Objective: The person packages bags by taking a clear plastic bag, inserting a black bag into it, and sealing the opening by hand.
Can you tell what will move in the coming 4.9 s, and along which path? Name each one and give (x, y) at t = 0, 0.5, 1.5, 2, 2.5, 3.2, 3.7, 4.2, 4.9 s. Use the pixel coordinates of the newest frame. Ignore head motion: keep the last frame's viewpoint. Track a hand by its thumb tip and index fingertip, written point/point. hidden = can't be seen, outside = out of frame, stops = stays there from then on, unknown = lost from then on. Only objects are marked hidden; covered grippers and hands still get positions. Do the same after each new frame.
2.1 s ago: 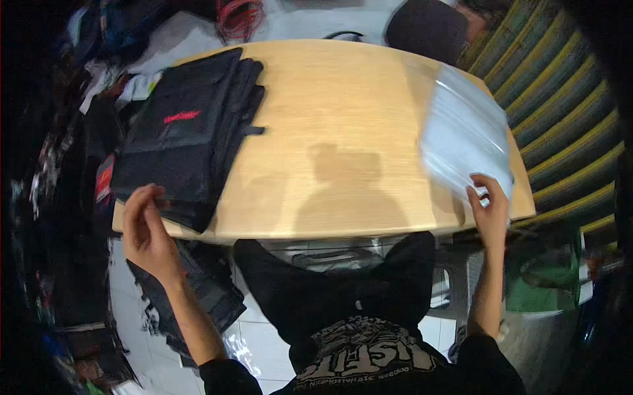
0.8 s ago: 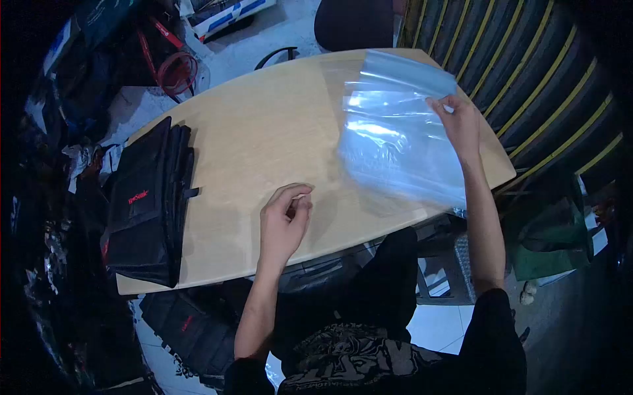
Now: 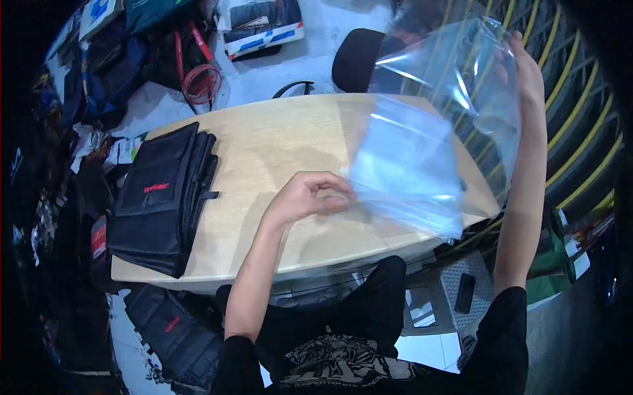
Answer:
clear plastic bag: (430, 123) (321, 169) (275, 172) (276, 176) (280, 179) (284, 178) (287, 177) (291, 171) (283, 175)
left hand: (342, 208)/(349, 191) (254, 202)/(253, 194) (289, 257)/(284, 238) (298, 261)/(288, 237) (290, 264)/(289, 254) (288, 238)/(283, 238) (265, 193)/(259, 194) (294, 207)/(297, 197) (307, 218)/(315, 203)
right hand: (510, 33)/(493, 43) (333, 40)/(340, 50) (274, 137)/(272, 130) (317, 263)/(309, 251) (313, 264)/(309, 255) (312, 245)/(302, 238) (318, 246)/(312, 241) (316, 241)/(317, 212) (293, 198)/(298, 178)

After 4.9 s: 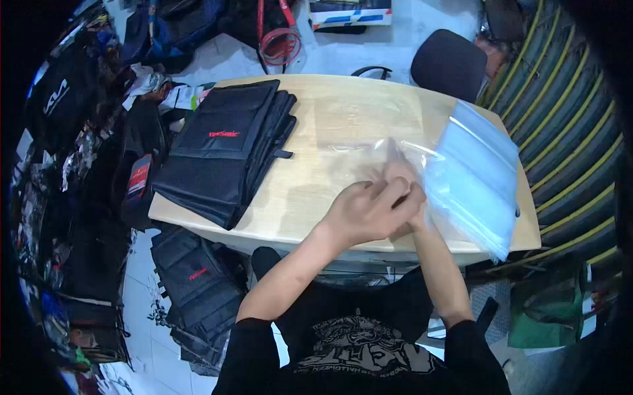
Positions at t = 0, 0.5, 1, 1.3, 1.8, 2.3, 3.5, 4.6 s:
black ViewSonic bag: (220, 146) (220, 146) (220, 146) (220, 146) (217, 144) (245, 180) (304, 175) (328, 164)
left hand: (399, 201)/(412, 189) (382, 200)/(392, 189) (347, 211)/(340, 195) (243, 193)/(222, 176) (231, 190)/(225, 194) (305, 260)/(297, 253) (250, 223)/(249, 193) (275, 187)/(258, 170)
right hand: (373, 178)/(381, 159) (369, 183)/(376, 141) (368, 241)/(368, 214) (367, 261)/(364, 241) (294, 202)/(290, 198) (278, 170)/(273, 163) (374, 205)/(362, 174) (401, 182)/(397, 164)

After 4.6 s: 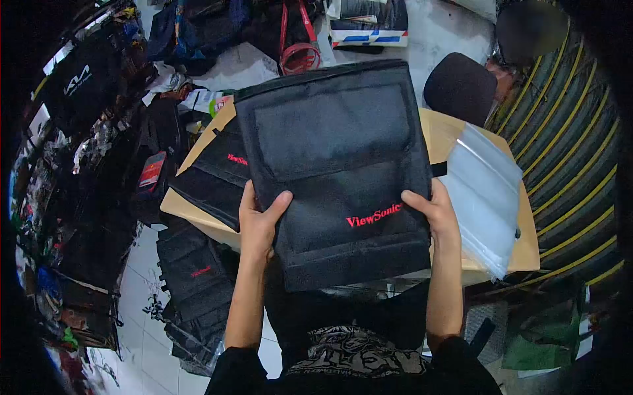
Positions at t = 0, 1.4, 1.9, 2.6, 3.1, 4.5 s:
black ViewSonic bag: (338, 176) (359, 176) (476, 132) (430, 244) (446, 229) (486, 262)
left hand: (289, 191)/(275, 174) (312, 183)/(292, 161) (435, 191)/(406, 136) (379, 230)/(384, 217) (416, 220)/(392, 173) (363, 260)/(372, 240)
right hand: (403, 194)/(402, 179) (409, 178)/(415, 168) (446, 187)/(479, 163) (487, 258)/(492, 220) (488, 243)/(502, 204) (506, 269)/(527, 228)

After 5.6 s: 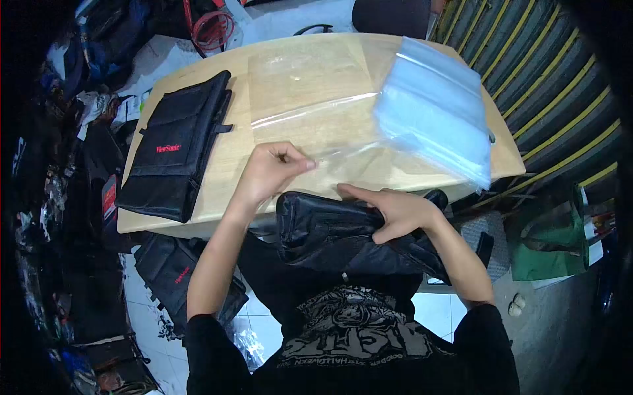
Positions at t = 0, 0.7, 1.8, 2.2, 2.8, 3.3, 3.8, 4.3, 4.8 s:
clear plastic bag: (316, 111) (307, 114) (314, 97) (304, 99) (317, 98) (312, 92) (313, 79) (335, 75) (335, 75)
black ViewSonic bag: (351, 235) (372, 204) (396, 204) (397, 191) (385, 202) (378, 198) (366, 184) (368, 181) (366, 177)
left hand: (310, 166)/(305, 166) (308, 150)/(305, 146) (314, 143)/(309, 141) (321, 128)/(322, 120) (311, 144)/(311, 135) (326, 176)/(333, 164) (367, 133)/(375, 116) (409, 124)/(408, 119) (406, 113)/(405, 109)
right hand: (376, 241)/(342, 180) (412, 260)/(406, 190) (407, 206)/(401, 139) (395, 182)/(402, 120) (400, 149)/(401, 138) (423, 152)/(421, 161) (408, 138)/(403, 130) (416, 137)/(413, 120) (416, 133)/(411, 119)

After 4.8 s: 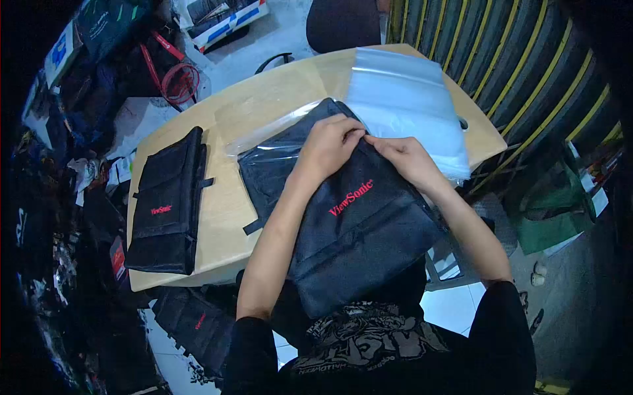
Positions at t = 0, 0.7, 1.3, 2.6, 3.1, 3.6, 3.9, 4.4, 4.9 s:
clear plastic bag: (280, 120) (282, 123) (272, 131) (261, 135) (260, 140) (263, 142) (258, 140) (265, 141) (262, 131)
black ViewSonic bag: (339, 202) (335, 198) (313, 201) (300, 204) stops
left hand: (360, 133)/(359, 129) (288, 172)/(296, 153) (244, 203)/(252, 205) (235, 225)/(230, 200) (237, 218)/(233, 213) (241, 226)/(239, 223) (239, 229)/(237, 226) (249, 228)/(242, 219) (304, 178)/(306, 166)
right hand: (375, 148)/(370, 135) (375, 143)/(384, 143) (362, 152)/(367, 145) (345, 155)/(351, 148) (342, 150)/(350, 147) (345, 152)/(349, 145) (366, 161)/(356, 143) (398, 259)/(387, 253) (345, 247)/(338, 233)

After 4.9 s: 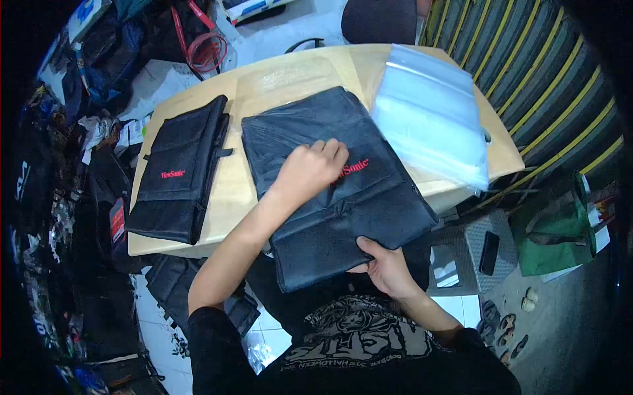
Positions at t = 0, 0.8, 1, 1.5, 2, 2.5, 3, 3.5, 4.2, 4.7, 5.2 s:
clear plastic bag: (297, 107) (301, 98) (314, 105) (324, 122) (329, 126) (320, 123) (320, 129) (327, 134) (224, 143) (153, 369) (201, 381)
black ViewSonic bag: (331, 186) (348, 171) (338, 148) (324, 115) (320, 103) (316, 103) (314, 107) (321, 114) (202, 111) (141, 359) (193, 378)
left hand: (332, 161)/(336, 149) (389, 135)/(389, 132) (402, 144)/(401, 142) (406, 150)/(408, 143) (412, 174)/(411, 169) (381, 212)/(381, 193) (263, 145)/(257, 157) (283, 153)/(284, 143) (155, 173)/(156, 147) outside outside
right hand: (364, 237)/(358, 222) (368, 220)/(366, 201) (367, 190)/(361, 177) (347, 141)/(331, 141) (328, 137)/(319, 145) (342, 231)/(325, 229) (376, 129)/(382, 138) (390, 134)/(384, 131) (331, 77)/(319, 73) (143, 290)/(147, 276) (235, 284)/(237, 276)

